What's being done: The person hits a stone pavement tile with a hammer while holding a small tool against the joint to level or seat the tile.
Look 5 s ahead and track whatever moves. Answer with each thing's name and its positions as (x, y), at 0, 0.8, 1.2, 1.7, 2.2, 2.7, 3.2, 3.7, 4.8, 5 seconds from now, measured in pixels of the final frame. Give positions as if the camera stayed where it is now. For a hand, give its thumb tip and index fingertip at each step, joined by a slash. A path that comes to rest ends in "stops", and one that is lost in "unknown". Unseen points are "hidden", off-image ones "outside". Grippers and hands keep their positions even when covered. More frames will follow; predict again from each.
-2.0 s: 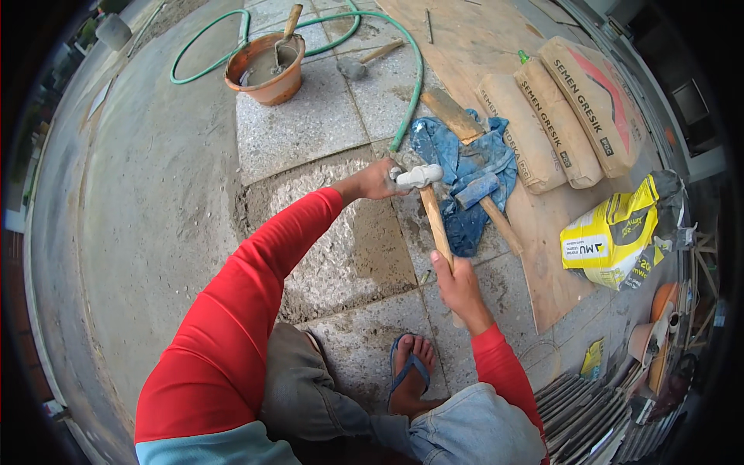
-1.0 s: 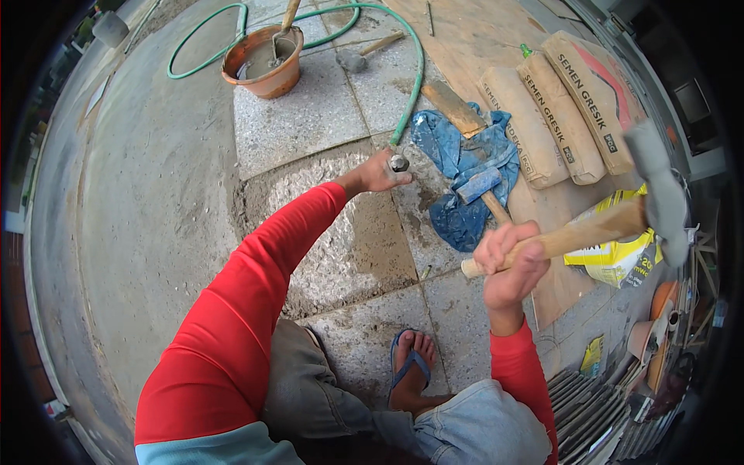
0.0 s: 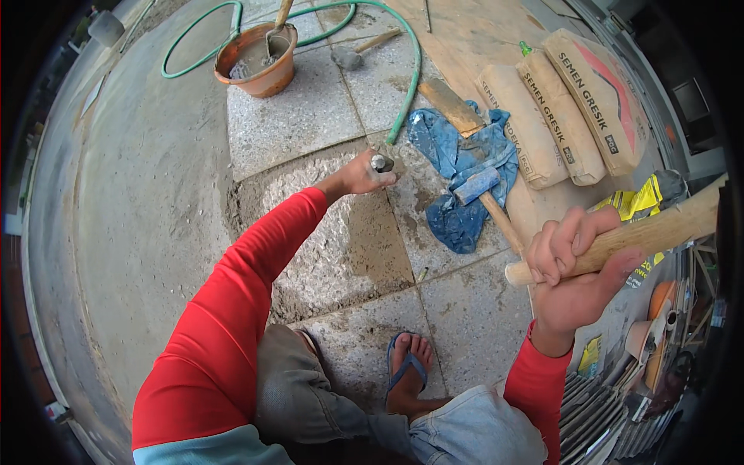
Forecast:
ball-peen hammer with wooden handle: (663, 230) (423, 210) (490, 212) (644, 262) (654, 245) (632, 207) (541, 188) (507, 224) (500, 230) (643, 300)
steel chisel: (380, 164) (383, 180) (380, 175) (370, 177) (366, 181) (367, 191) (365, 198) (365, 203) (367, 219) (372, 224)
left hand: (396, 180)/(386, 179) (401, 189)/(393, 178) (395, 184)/(382, 180) (389, 191)/(373, 195) (388, 196)/(372, 202) (388, 199)/(370, 205) (386, 209)/(368, 216) (389, 213)/(370, 219) (387, 229)/(365, 232) (387, 240)/(365, 239)
right hand: (607, 243)/(550, 252) (440, 240)/(441, 266) (481, 248)/(466, 263) (586, 260)/(536, 266) (604, 254)/(553, 273) (586, 253)/(537, 278) (523, 278)/(497, 305) (514, 273)/(491, 310) (507, 290)/(487, 322) (585, 308)/(532, 320)

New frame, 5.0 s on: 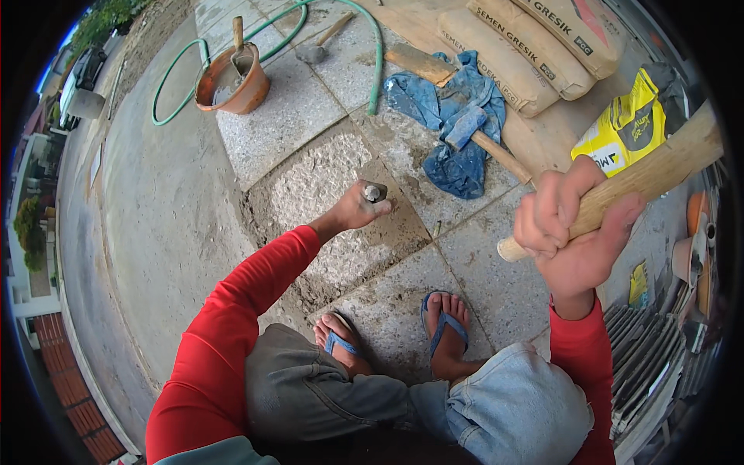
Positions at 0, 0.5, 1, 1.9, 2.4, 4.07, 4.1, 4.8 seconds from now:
ball-peen hammer with wooden handle: (653, 173) (654, 159) (597, 137) (425, 243) (433, 254) (407, 204) (415, 188) (601, 127)
steel chisel: (373, 193) (372, 202) (372, 206) (372, 222) (375, 223) (351, 198) (350, 196) (354, 186)
left hand: (391, 204)/(371, 208) (391, 207)/(376, 215) (393, 215)/(376, 223) (393, 226)/(384, 215) (400, 224)/(385, 227) (375, 206)/(362, 217) (374, 201)/(360, 212) (376, 189)/(359, 201)
right hand: (585, 200)/(534, 233) (597, 198)/(553, 235) (568, 220)/(536, 261) (448, 271)/(463, 298) (446, 275)/(461, 303) (433, 237)/(451, 267) (449, 229)/(461, 262) (562, 171)/(519, 215)

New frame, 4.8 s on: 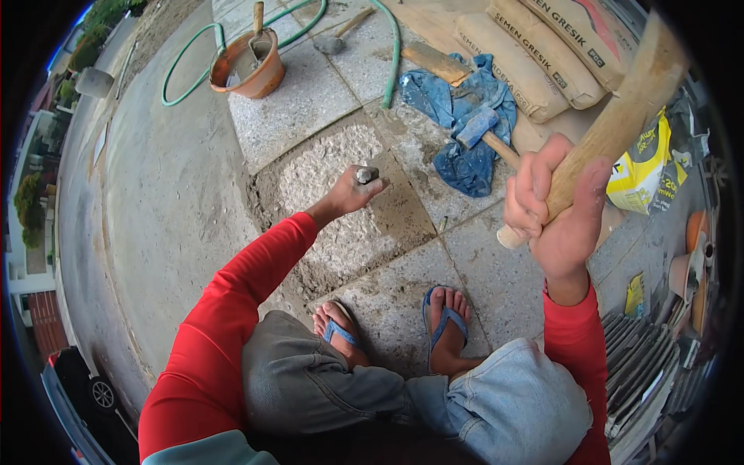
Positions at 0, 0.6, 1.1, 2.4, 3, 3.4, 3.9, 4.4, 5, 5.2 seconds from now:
ball-peen hammer with wooden handle: (610, 130) (611, 139) (652, 140) (419, 195) (424, 188) (621, 167) (658, 126) (630, 99) (634, 95) (421, 163)
steel chisel: (365, 176) (362, 175) (377, 178) (379, 174) (376, 162) (375, 149) (380, 143) (379, 134) (376, 132) (381, 140)
left hand: (387, 180)/(368, 191) (382, 182)/(366, 192) (398, 182)/(381, 190) (396, 182)/(391, 166) (393, 175)/(386, 162) (392, 163)/(381, 166) (399, 154)/(387, 158) (397, 145)/(386, 149) (393, 140)/(382, 144) (398, 143)/(396, 127)
right hand: (574, 167)/(531, 208) (538, 184)/(504, 218) (604, 172)/(546, 204) (448, 218)/(458, 238) (438, 210)/(452, 242) (570, 174)/(520, 200) (610, 135)/(545, 170) (618, 124)/(557, 166) (588, 124)/(532, 165) (435, 174)/(452, 207)

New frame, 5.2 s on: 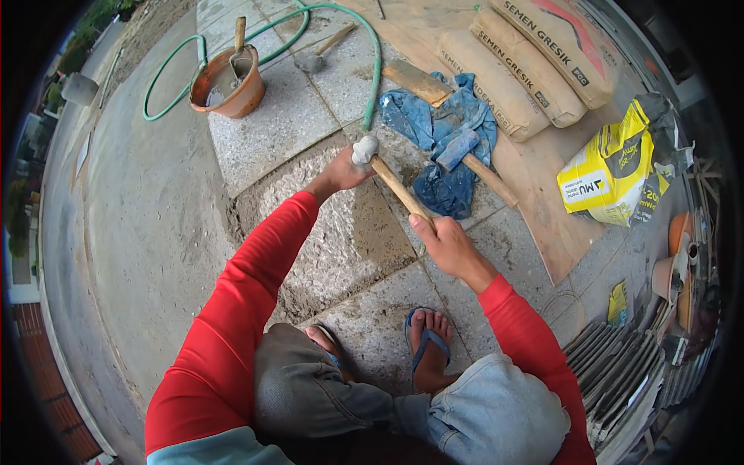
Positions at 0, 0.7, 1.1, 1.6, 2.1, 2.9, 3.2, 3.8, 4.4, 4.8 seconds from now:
ball-peen hammer with wooden handle: (401, 193) (414, 171) (396, 192) (486, 172) (613, 202) (435, 181) (609, 188) (411, 189) (408, 184) (639, 178)
steel chisel: (360, 164) (355, 156) (356, 170) (368, 171) (368, 168) (371, 162) (371, 157) (377, 161) (366, 156) (369, 154)
left hand: (378, 167)/(376, 150) (373, 169)/(363, 170) (372, 175)/(360, 177) (385, 185)/(372, 189) (385, 175)/(371, 181) (390, 173)/(381, 156) (390, 173)/(381, 161) (392, 168)/(385, 162) (385, 155)/(376, 157) (385, 167)/(378, 162)
right hand: (416, 205)/(432, 235) (433, 200)/(440, 243) (420, 209)/(433, 234) (492, 224)/(469, 237) (547, 222)/(501, 227) (459, 228)/(462, 263) (548, 207)/(508, 219) (448, 218)/(449, 244) (426, 201)/(436, 233) (588, 187)/(527, 200)

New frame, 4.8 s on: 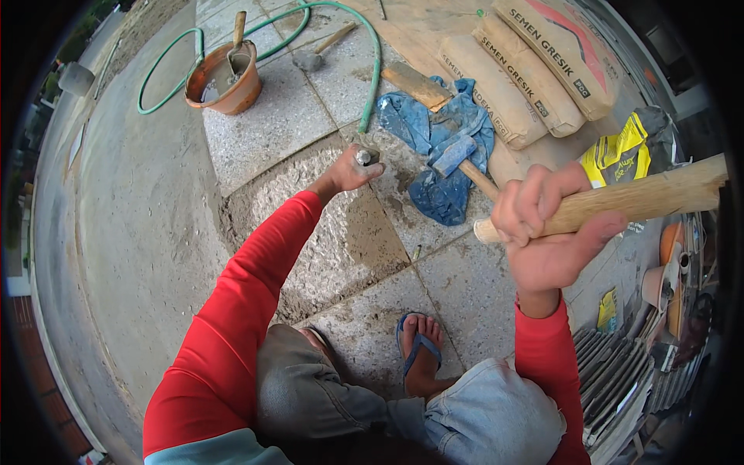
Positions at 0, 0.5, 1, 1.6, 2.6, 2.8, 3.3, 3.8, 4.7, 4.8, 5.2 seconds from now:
ball-peen hammer with wooden handle: (639, 200) (646, 162) (639, 156) (654, 203) (634, 190) (453, 211) (554, 225) (635, 242) (586, 184) (654, 225) (540, 199)
steel chisel: (365, 157) (370, 158) (372, 162) (376, 168) (368, 182) (373, 184) (366, 191) (367, 194) (365, 201) (369, 209) (371, 209)
left hand: (381, 171)/(374, 166) (384, 168)/(372, 171) (388, 173)/(376, 173) (392, 180)/(381, 180) (383, 195)/(370, 195) (385, 196)/(377, 193) (378, 205)/(373, 204) (382, 207)/(372, 208) (383, 213)/(362, 216) (386, 219)/(366, 220) (387, 224)/(366, 225)
right hand: (589, 206)/(528, 215) (582, 183)/(522, 207) (615, 192)/(552, 212) (601, 218)/(535, 227) (604, 218)/(549, 240) (479, 256)/(466, 270) (529, 252)/(492, 266) (564, 253)/(520, 262) (563, 233)/(531, 267) (596, 234)/(550, 257) (539, 249)/(517, 282)

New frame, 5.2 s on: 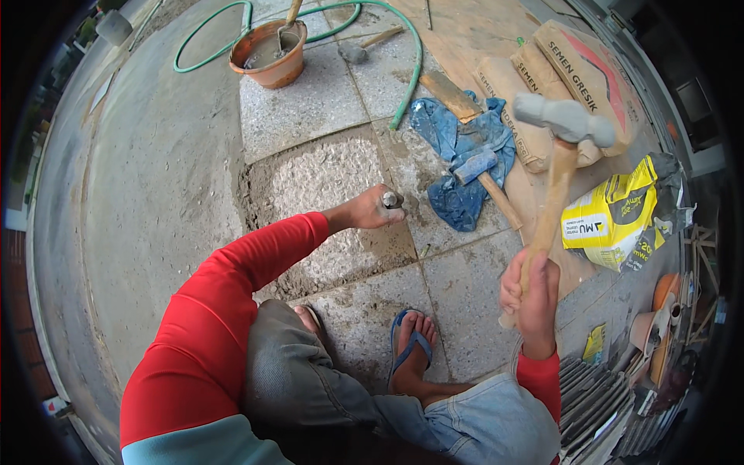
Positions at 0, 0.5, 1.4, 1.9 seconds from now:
ball-peen hammer with wooden handle: (552, 209) (505, 218) (431, 273) (442, 269)
steel chisel: (391, 200) (386, 208) (382, 221) (390, 233)
left hand: (403, 217)/(383, 214) (403, 224)/(382, 224) (397, 236)/(380, 231) (402, 249)/(385, 241)
right hand: (546, 254)/(521, 284) (508, 268)/(494, 297) (438, 293)/(451, 311) (469, 298)/(470, 314)

